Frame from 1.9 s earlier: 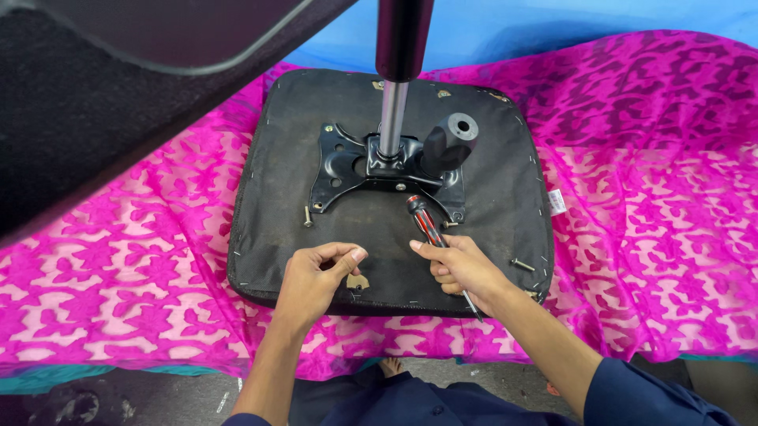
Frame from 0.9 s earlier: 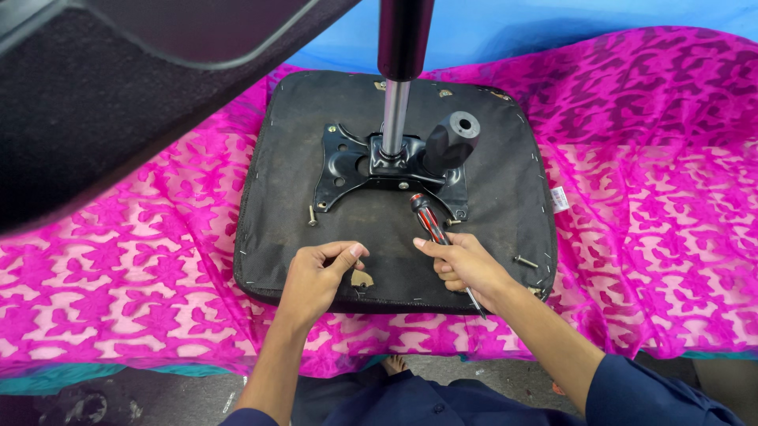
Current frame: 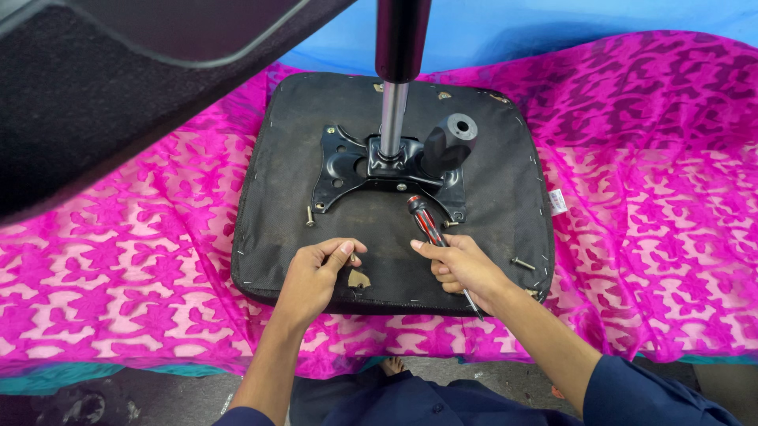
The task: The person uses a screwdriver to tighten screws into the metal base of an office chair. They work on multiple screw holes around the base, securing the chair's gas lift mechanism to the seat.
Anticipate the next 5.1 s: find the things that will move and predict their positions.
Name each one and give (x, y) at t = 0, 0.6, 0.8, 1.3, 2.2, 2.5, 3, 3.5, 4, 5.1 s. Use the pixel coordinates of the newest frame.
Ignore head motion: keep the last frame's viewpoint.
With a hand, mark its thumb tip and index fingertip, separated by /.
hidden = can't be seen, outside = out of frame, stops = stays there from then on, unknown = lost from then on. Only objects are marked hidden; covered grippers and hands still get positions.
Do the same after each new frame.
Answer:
metal screw: (353, 258) (353, 246) (348, 246) (338, 250) (325, 255) (326, 255) (337, 263) (349, 272) (361, 281) (366, 283)
left hand: (352, 243)/(365, 253) (348, 239)/(355, 244) (343, 241)/(356, 236) (338, 238)/(351, 236) (329, 254)/(339, 235) (330, 256)/(340, 236) (349, 262)/(345, 255) (358, 267)/(362, 257) (357, 285)/(362, 274) (362, 285)/(368, 276)
right hand: (415, 243)/(437, 253) (417, 240)/(441, 252) (425, 217)/(443, 249) (431, 219)/(458, 257) (410, 241)/(436, 266) (413, 235)/(437, 262) (423, 230)/(446, 258) (429, 224)/(450, 251) (428, 225)/(447, 251) (425, 225)/(444, 250)

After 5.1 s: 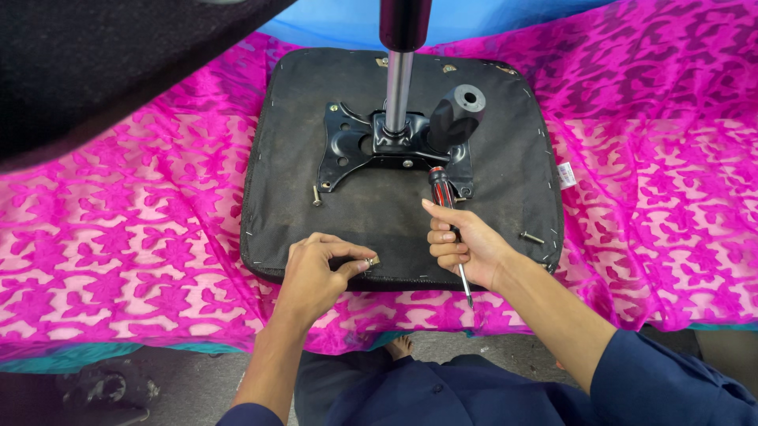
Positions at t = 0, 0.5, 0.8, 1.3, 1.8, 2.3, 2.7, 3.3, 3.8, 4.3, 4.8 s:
red and black screwdriver: (451, 227) (453, 226) (451, 225) (452, 228) (432, 220) (435, 216) (436, 220) (435, 221) (441, 230) (410, 222) (386, 208)
metal screw: (371, 262) (370, 266) (370, 266) (360, 251) (350, 235) (355, 234) (354, 235) (354, 235) hidden hidden hidden
left hand: (366, 263)/(372, 254) (369, 274)/(373, 261) (370, 274)/(373, 261) (371, 258)/(372, 256) (371, 238)/(366, 234) (371, 233)/(360, 228) (370, 235)/(358, 230) (371, 238)/(355, 221) (410, 231)/(401, 190) (383, 231)/(366, 233) (366, 225)/(366, 244)
right hand: (429, 201)/(449, 226) (427, 200)/(451, 225) (422, 206)/(446, 229) (423, 209)/(447, 230) (400, 224)/(436, 238) (403, 222)/(434, 232) (402, 225)/(436, 236) (400, 227)/(433, 239) (412, 244)/(424, 246) (458, 217)/(457, 232) (437, 228)/(419, 205)

